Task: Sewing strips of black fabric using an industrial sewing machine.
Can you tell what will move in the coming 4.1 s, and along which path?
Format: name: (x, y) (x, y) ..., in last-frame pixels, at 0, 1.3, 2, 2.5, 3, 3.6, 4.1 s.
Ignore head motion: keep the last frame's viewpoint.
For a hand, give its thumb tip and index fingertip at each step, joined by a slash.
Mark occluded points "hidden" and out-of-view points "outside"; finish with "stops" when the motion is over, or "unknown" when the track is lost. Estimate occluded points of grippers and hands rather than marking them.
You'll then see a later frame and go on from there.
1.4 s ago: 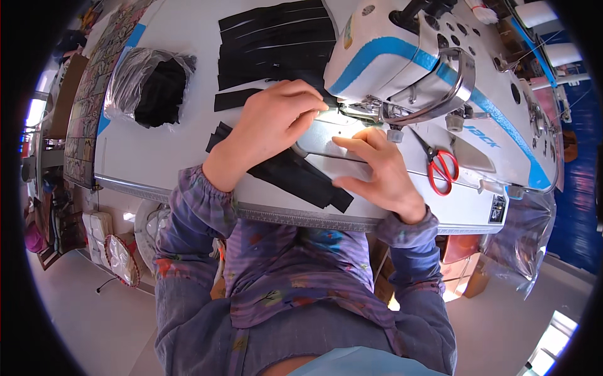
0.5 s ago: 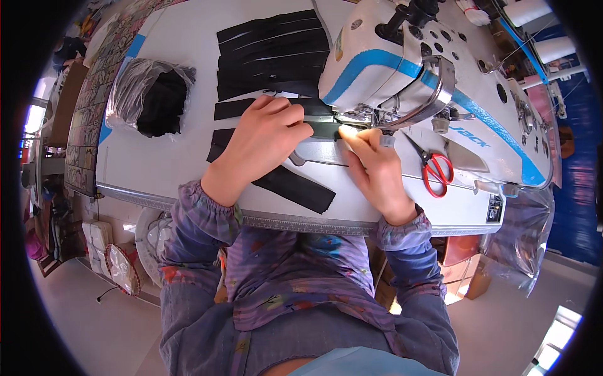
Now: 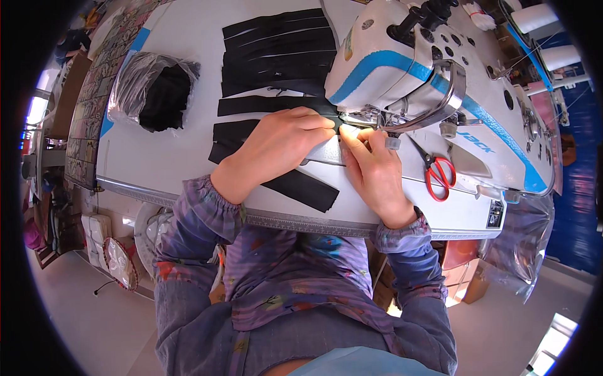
black fabric strip: (275, 129) (277, 110) (276, 105) stops
black fabric strip: (277, 180) (277, 180) (278, 165) (282, 160) (271, 123) (274, 132) (274, 127)
left hand: (309, 140)/(328, 133) (313, 126)/(329, 120) (305, 191)/(304, 178) (305, 165)/(305, 160) (305, 127)/(307, 120) (308, 141)/(328, 131) (314, 137)/(328, 128)
right hand: (348, 153)/(342, 131) (348, 154)/(343, 132) (334, 187)/(334, 178) (344, 180)/(342, 174) (359, 152)/(354, 142) (352, 153)/(341, 131) (354, 152)/(343, 130)

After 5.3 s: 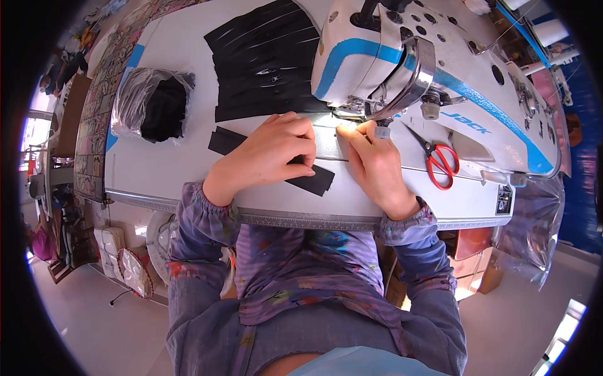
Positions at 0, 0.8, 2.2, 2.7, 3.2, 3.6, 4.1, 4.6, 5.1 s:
black fabric strip: (273, 159) (273, 155) (274, 125) (274, 120) (270, 107) (271, 107) (271, 107) hidden hidden
black fabric strip: (269, 165) (269, 165) (269, 165) (269, 165) (265, 161) (271, 132) (272, 124) (272, 120) (270, 106)
left hand: (310, 170)/(306, 158) (308, 170)/(304, 153) (311, 138)/(325, 127) (310, 130)/(324, 120) (305, 118)/(316, 109) (309, 139)/(318, 130) (311, 134)/(326, 125) (309, 132)/(322, 122) (316, 119)/(327, 110)
right hand: (353, 145)/(343, 130) (332, 174)/(337, 165) (345, 147)/(338, 130) (345, 147)/(338, 130) (333, 179)/(324, 168) (345, 152)/(332, 129) (348, 148)/(338, 128) (348, 148)/(339, 129) (353, 145)/(346, 133)

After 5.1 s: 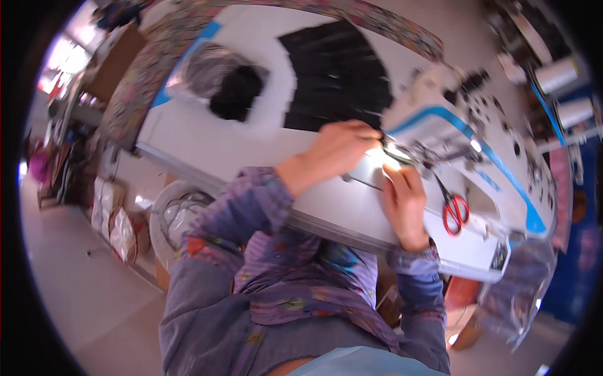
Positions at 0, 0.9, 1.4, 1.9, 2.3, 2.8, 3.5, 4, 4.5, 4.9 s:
bunch of black fabric strips: hidden (223, 103) (241, 102) (340, 176) stops
black fabric strip: hidden hidden hidden hidden hidden (326, 159) (327, 146) (330, 140) (332, 133) (332, 130)
left hand: (364, 149)/(375, 145) (231, 128)/(228, 123) (234, 127)/(226, 116) (285, 152)/(286, 140) (355, 182)/(364, 157) (359, 183)/(366, 176) (361, 171)/(372, 158) (361, 171)/(373, 159) (362, 164)/(373, 152) (362, 156)/(368, 147)
right hand: (389, 180)/(387, 168) (232, 98)/(231, 82) (282, 94)/(283, 87) (382, 187)/(376, 190) (400, 183)/(403, 181) (372, 203)/(376, 187) (380, 179)/(380, 162) (383, 179)/(383, 161) (383, 179)/(383, 162) (389, 185)/(388, 173)

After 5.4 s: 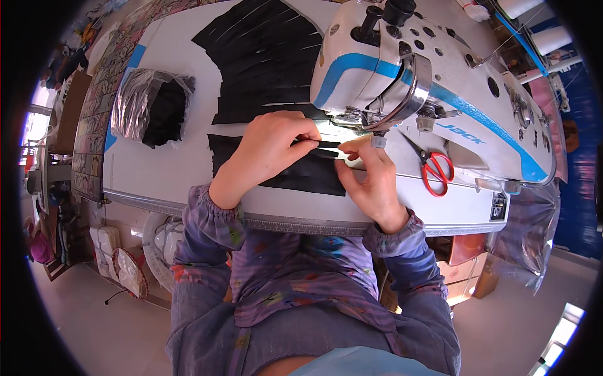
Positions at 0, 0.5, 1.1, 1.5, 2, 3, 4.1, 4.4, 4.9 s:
black fabric strip: (275, 144) (269, 142) (271, 137) (272, 133) (269, 125) (267, 113) hidden hidden hidden
black fabric strip: hidden hidden hidden hidden (275, 150) (270, 129) (268, 116) stops
left hand: (310, 144)/(312, 137) (297, 143)/(310, 134) (313, 145)/(322, 135) (312, 140)/(322, 131) (308, 130)/(320, 123) (310, 142)/(324, 133) (306, 132)/(318, 125) (305, 140)/(315, 135) (309, 144)/(321, 135)
right hand: (342, 160)/(342, 151) (338, 155)/(334, 139) (342, 153)/(337, 133) (342, 153)/(337, 133) (345, 153)/(339, 135) (353, 160)/(335, 131) (350, 163)/(329, 140) (348, 158)/(327, 133) (353, 161)/(333, 138)

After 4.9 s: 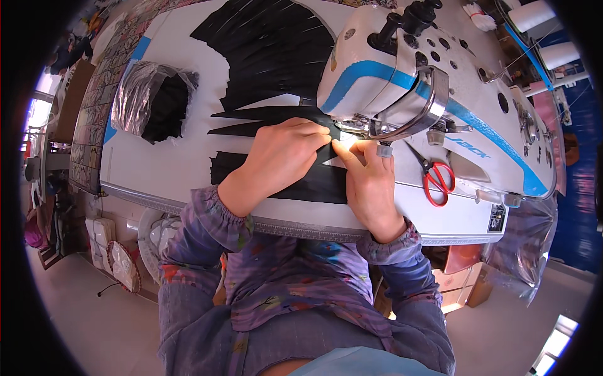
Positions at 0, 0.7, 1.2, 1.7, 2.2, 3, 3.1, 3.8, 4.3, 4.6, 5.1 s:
black fabric strip: (273, 131) (271, 122) (272, 111) (272, 111) hidden hidden hidden hidden hidden hidden hidden
black fabric strip: hidden (281, 158) (277, 147) (274, 134) (274, 129) (272, 115) (272, 115) hidden hidden hidden hidden
black fabric strip: hidden hidden hidden hidden hidden (273, 150) (272, 148) (273, 130) (272, 116) (272, 116) hidden
black fabric strip: hidden hidden hidden hidden hidden hidden hidden (281, 154) (269, 139) (269, 138) (272, 131)
left hand: (311, 147)/(324, 139) (312, 138)/(324, 130) (310, 148)/(324, 140) (313, 144)/(325, 136) (306, 140)/(328, 130) (307, 135)/(318, 130) (309, 144)/(321, 140) (309, 145)/(320, 137) (310, 146)/(318, 138) (311, 145)/(319, 137) (317, 147)/(324, 138)
right hand: (355, 167)/(336, 143) (356, 168)/(341, 151) (353, 167)/(335, 139) (355, 167)/(337, 137) (356, 168)/(337, 138) (357, 167)/(339, 144) (355, 164)/(338, 141) (351, 172)/(334, 158) (349, 176)/(330, 162) (355, 167)/(337, 143) (358, 166)/(341, 138)

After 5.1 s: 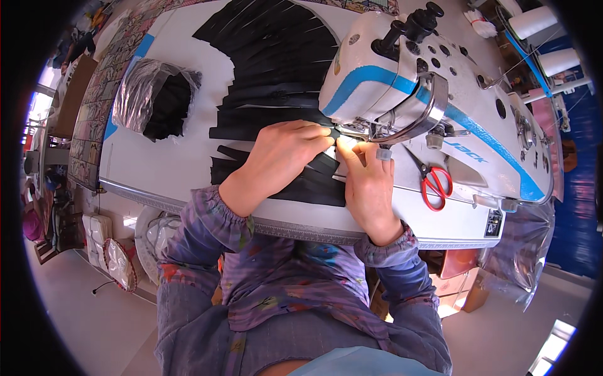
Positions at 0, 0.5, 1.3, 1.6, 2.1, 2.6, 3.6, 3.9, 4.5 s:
black fabric strip: (272, 133) (273, 124) (272, 121) (272, 121) hidden hidden hidden hidden hidden
black fabric strip: hidden (282, 153) (270, 134) (272, 137) (273, 134) (273, 123) (274, 118) (274, 118) hidden
black fabric strip: hidden hidden hidden hidden hidden (281, 162) (278, 132) (273, 133) (232, 116)
left hand: (317, 149)/(324, 140) (316, 142)/(326, 133) (309, 145)/(319, 141) (313, 147)/(326, 139) (313, 142)/(328, 134) (313, 134)/(323, 127) (313, 144)/(310, 136) (302, 146)/(313, 142) (187, 113)/(190, 115)
right hand: (356, 169)/(341, 141) (355, 170)/(340, 143) (352, 172)/(332, 143) (359, 168)/(337, 140) (361, 169)/(340, 139) (354, 179)/(340, 170) (351, 163)/(349, 146) (348, 165)/(339, 145) (347, 165)/(343, 156)

